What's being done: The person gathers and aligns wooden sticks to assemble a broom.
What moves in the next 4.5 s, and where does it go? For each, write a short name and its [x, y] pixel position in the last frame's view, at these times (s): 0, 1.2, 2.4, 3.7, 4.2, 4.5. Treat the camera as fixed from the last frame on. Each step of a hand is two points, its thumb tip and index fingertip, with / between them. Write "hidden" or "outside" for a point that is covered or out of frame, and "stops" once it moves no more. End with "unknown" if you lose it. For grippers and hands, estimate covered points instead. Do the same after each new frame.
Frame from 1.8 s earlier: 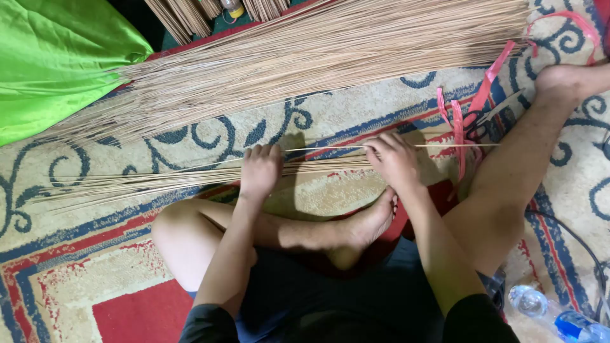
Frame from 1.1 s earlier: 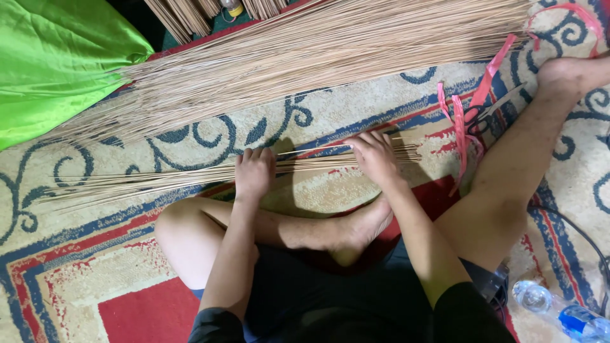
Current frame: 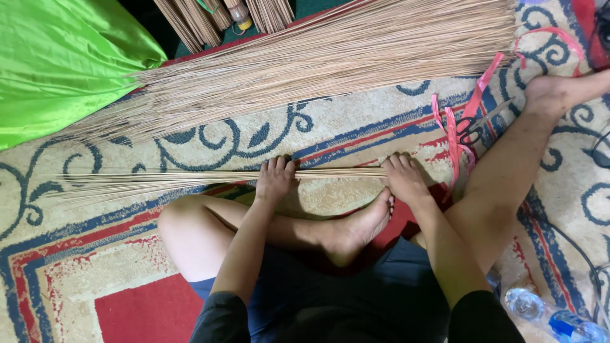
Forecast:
small bundle of wooden sticks: [234, 177] [222, 171] [209, 177] [212, 178] [214, 175] [215, 174]
left hand: [298, 180]/[289, 169] [264, 167]/[260, 170] [256, 172]/[251, 172] [257, 171]/[253, 173] [263, 169]/[257, 172] [264, 168]/[258, 172]
right hand: [384, 180]/[387, 168] [434, 149]/[413, 138] [401, 156]/[396, 144] [392, 159]/[398, 146] [400, 157]/[410, 144] [401, 157]/[405, 148]

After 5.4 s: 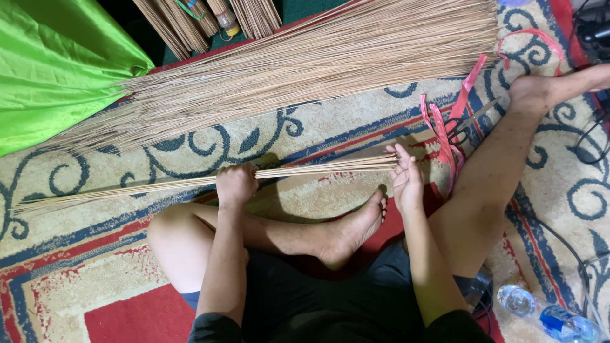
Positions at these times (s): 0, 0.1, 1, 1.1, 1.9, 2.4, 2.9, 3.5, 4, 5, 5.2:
left hand: [257, 171]/[250, 177] [255, 170]/[249, 177] [265, 181]/[258, 182] [264, 180]/[258, 182] [262, 173]/[257, 178] [263, 177]/[258, 181] [264, 175]/[259, 180] [259, 171]/[256, 175] stops
right hand: [414, 158]/[398, 143] [406, 159]/[396, 144] [433, 156]/[399, 134] [426, 156]/[393, 137] [420, 157]/[404, 144] [420, 163]/[406, 137] [417, 159]/[395, 140] [403, 160]/[400, 145] [396, 161]/[402, 160] [400, 163]/[400, 159] [402, 162]/[402, 159]

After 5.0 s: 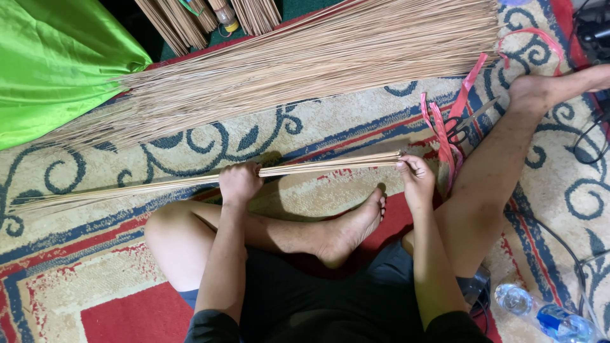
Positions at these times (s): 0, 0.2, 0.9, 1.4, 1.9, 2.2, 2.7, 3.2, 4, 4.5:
small bundle of wooden sticks: [207, 179] [207, 180] [206, 177] [203, 179] [206, 179] [204, 172] [212, 168] [214, 166] [217, 172] [214, 174]
left hand: [260, 170]/[254, 177] [260, 170]/[255, 177] [266, 173]/[261, 174] [258, 175]/[252, 174] [284, 173]/[264, 173] [280, 172]/[260, 172] [282, 170]/[261, 171] [286, 170]/[263, 171] [283, 175]/[262, 178] [281, 173]/[262, 183]
right hand: [401, 163]/[401, 159] [402, 162]/[402, 159] [419, 157]/[381, 145] [371, 168]/[374, 164] [377, 162]/[382, 157] [390, 146]/[378, 141] [418, 138]/[385, 131] [428, 138]/[397, 127] [423, 145]/[398, 141] [422, 149]/[408, 153]

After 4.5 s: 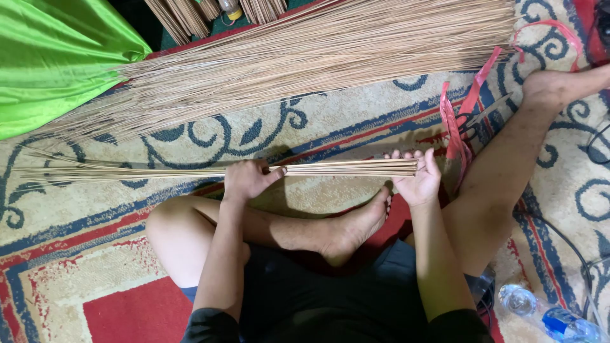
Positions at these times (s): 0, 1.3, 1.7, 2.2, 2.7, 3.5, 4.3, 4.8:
small bundle of wooden sticks: [217, 171] [203, 179] [202, 177] [202, 168] [202, 168] [207, 166] [205, 160] [215, 163]
left hand: [285, 171]/[266, 181] [276, 171]/[253, 180] [291, 179]/[272, 170] [282, 165]/[267, 163] [283, 168]/[264, 165] [293, 173]/[269, 167] stops
right hand: [432, 150]/[417, 153] [355, 173]/[367, 157] [372, 167]/[376, 169] [373, 158]/[377, 151] [360, 171]/[369, 171] [362, 172]/[376, 167] [414, 140]/[386, 139] [424, 142]/[391, 138]

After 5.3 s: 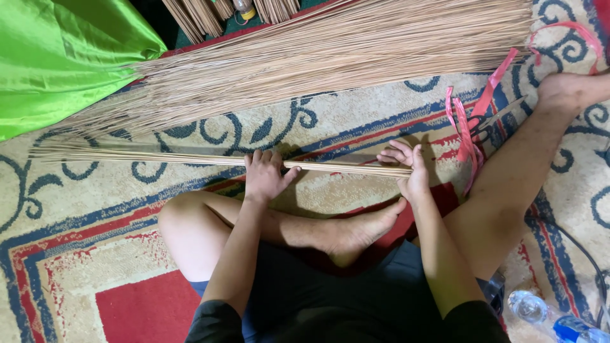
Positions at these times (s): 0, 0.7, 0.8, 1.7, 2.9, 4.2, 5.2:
single thin wooden stick: hidden hidden hidden hidden [285, 109] [238, 176] [239, 176]
left hand: [301, 170]/[277, 165] [299, 155]/[276, 155] [300, 158]/[279, 156] [301, 166]/[287, 153] [270, 114]/[266, 111] [305, 176]/[299, 175] [289, 176]/[286, 176]
right hand: [423, 145]/[391, 141] [376, 156]/[386, 146] [379, 155]/[386, 148] [379, 159]/[378, 139] [369, 129]/[384, 110] [351, 169]/[355, 165] [347, 176]/[341, 172]

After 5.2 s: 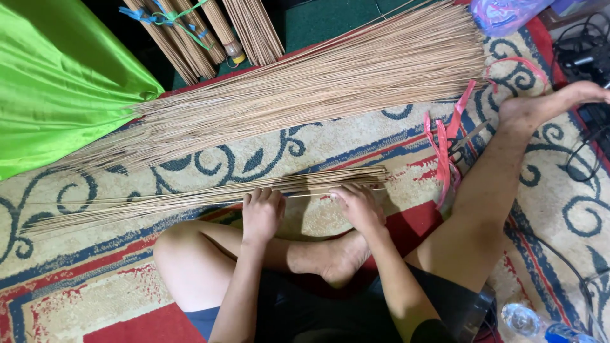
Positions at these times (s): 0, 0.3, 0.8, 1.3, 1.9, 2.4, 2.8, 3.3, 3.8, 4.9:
single thin wooden stick: [234, 202] [224, 206] [233, 209] [258, 201] [274, 196] [289, 175] [289, 183] [289, 184] [270, 191] [287, 188]
left hand: [282, 200]/[278, 199] [262, 201]/[259, 201] [272, 199]/[265, 202] [276, 198]/[270, 201] [268, 195]/[267, 195] [236, 190]/[246, 193] [277, 195]/[274, 196] [266, 196]/[266, 192] [264, 190]/[257, 196] [265, 194]/[258, 194]
right hand: [335, 197]/[330, 194] [357, 190]/[356, 187] [360, 190]/[357, 187] [348, 195]/[348, 192] [353, 192]/[353, 189] [361, 190]/[361, 187] stops

